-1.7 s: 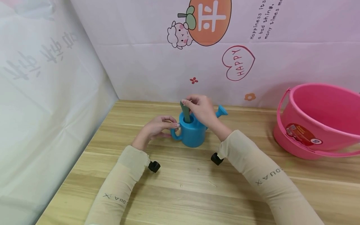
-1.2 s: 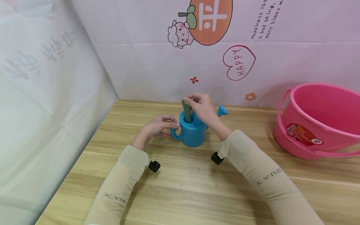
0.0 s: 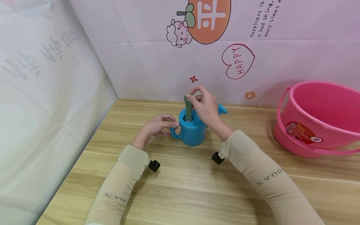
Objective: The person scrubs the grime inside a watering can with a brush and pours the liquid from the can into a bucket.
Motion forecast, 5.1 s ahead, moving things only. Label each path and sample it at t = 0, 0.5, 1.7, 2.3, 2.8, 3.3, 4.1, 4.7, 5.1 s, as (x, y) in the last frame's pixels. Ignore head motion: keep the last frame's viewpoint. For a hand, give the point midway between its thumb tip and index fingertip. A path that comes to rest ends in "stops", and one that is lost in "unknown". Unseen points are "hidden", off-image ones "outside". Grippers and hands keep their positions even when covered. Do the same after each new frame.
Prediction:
right hand: (192, 94) (192, 94) (192, 97) (190, 97) (189, 99) (190, 97) (189, 96) (187, 101) (187, 103)

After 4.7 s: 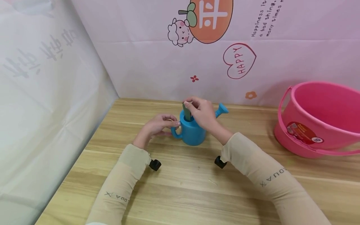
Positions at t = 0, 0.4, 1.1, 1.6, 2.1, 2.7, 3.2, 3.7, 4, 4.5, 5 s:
blue watering can: (193, 129) (193, 130) (193, 129) (193, 129) (193, 128) (192, 127) (189, 121) (191, 121) (194, 122) stops
green scrub brush: (187, 112) (186, 113) (189, 112) (189, 112) (189, 111) (189, 111) (189, 113) (194, 117) (196, 120) (199, 124) (201, 118)
left hand: (182, 123) (182, 123) (182, 123) (183, 123) (184, 124) (183, 125) (183, 125) (187, 133) (189, 137) stops
right hand: (188, 101) (188, 102) (189, 102) (188, 102) (189, 103) (190, 106) (193, 110) (199, 115) (202, 121) (203, 124) (209, 109)

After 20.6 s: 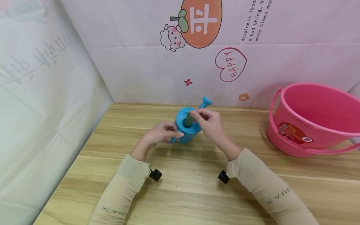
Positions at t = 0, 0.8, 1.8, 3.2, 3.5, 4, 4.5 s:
right hand: (197, 112) (200, 112) (197, 127) (198, 125) (197, 126) stops

